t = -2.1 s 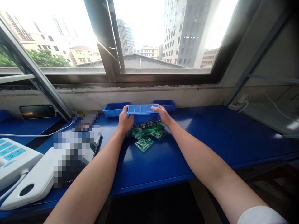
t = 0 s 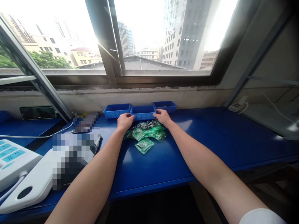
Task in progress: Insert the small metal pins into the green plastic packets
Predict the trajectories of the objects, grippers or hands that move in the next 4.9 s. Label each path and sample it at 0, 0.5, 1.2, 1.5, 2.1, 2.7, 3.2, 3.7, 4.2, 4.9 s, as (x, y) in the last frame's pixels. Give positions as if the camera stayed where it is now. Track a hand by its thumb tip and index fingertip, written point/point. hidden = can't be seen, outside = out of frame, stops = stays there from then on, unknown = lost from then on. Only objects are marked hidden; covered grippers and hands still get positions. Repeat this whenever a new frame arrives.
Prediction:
right hand: (153, 114)/(153, 111) (152, 114)/(154, 110) (148, 117)/(149, 110) (148, 116)/(149, 111) (149, 115)/(150, 111) (150, 115)/(153, 108) (150, 116)/(153, 108) (151, 115)/(153, 108) (160, 114)/(164, 106) (168, 111)/(168, 110)

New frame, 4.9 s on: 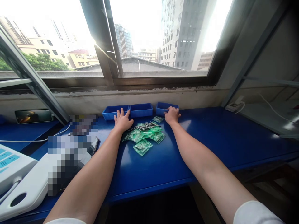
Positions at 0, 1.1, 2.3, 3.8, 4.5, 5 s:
blue plastic bin: (167, 109) (139, 111) (144, 117) (143, 118) (144, 119) (145, 123)
left hand: (133, 120)/(129, 110) (131, 113)/(129, 113) (135, 116)/(135, 114) (137, 119)/(134, 114) (141, 126)/(136, 116) (138, 120)/(139, 117)
right hand: (166, 112)/(166, 110) (141, 116)/(143, 110) (156, 104)/(153, 107) (151, 117)/(150, 111) (153, 114)/(152, 114) (154, 114)/(153, 119)

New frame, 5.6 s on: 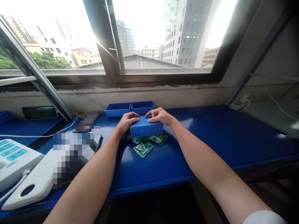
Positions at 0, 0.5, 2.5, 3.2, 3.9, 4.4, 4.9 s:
blue plastic bin: (146, 126) (145, 125) (147, 106) (175, 101) (176, 107) (176, 107) (170, 106)
left hand: (140, 119)/(140, 117) (136, 115)/(138, 115) (134, 105)/(136, 105) (136, 115)/(132, 117) (140, 118)/(135, 119) (138, 116)/(134, 116) (136, 115)/(128, 108)
right hand: (149, 122)/(156, 121) (150, 115)/(149, 117) (157, 104)/(157, 105) (180, 102)/(182, 104) (179, 104)/(186, 106) (173, 109)/(182, 103) (166, 111)/(172, 103)

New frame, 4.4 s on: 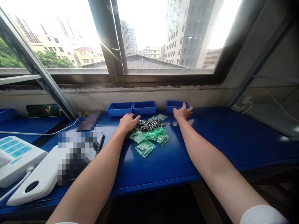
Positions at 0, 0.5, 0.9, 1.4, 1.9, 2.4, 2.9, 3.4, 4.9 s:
blue plastic bin: (178, 107) (172, 106) (170, 107) stops
left hand: (140, 116)/(136, 116) (137, 115)/(130, 108) (139, 118)/(133, 108) (140, 118)/(134, 108) (141, 117)/(137, 108) (139, 112)/(135, 112) (148, 124)/(144, 117) (147, 120)/(149, 120) (146, 122)/(147, 117)
right hand: (174, 109)/(183, 104) (168, 111)/(174, 104) (163, 115)/(166, 105) (159, 118)/(159, 107) (153, 116)/(155, 109) (159, 110)/(161, 112) (147, 123)/(147, 116) (145, 131)/(144, 117) (149, 122)/(147, 118)

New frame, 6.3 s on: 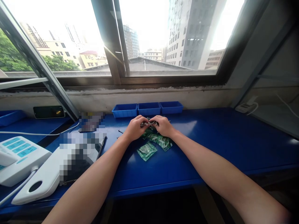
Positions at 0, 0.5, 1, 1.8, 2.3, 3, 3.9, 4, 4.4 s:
left hand: (149, 125)/(149, 124) (151, 131)/(151, 121) (148, 127)/(151, 123) (149, 126)/(150, 124) (150, 126)/(145, 127) (150, 125)/(149, 127) (152, 129)/(147, 129) (152, 129)/(148, 129) (147, 123)/(147, 121)
right hand: (154, 124)/(148, 123) (150, 131)/(147, 120) (151, 125)/(150, 123) (151, 125)/(151, 124) (154, 123)/(150, 119) (150, 123)/(154, 127) (150, 124)/(154, 126) (150, 123)/(155, 127) (152, 118)/(158, 125)

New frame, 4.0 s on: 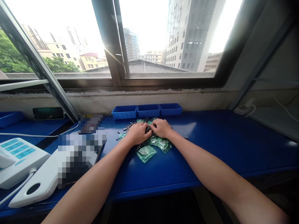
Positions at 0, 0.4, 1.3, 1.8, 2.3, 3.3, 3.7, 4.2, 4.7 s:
left hand: (152, 130)/(147, 131) (147, 125)/(147, 122) (152, 129)/(146, 123) (150, 133)/(143, 123) (152, 128)/(144, 119) (145, 122)/(140, 118) (143, 122)/(137, 118) (140, 121)/(134, 119) (134, 159)/(126, 139)
right hand: (149, 125)/(154, 129) (152, 119)/(157, 126) (150, 132)/(153, 120) (152, 142)/(152, 120) (149, 136)/(149, 121) (151, 127)/(154, 115) (159, 124)/(163, 115) (163, 112)/(161, 112) (171, 127)/(175, 119)

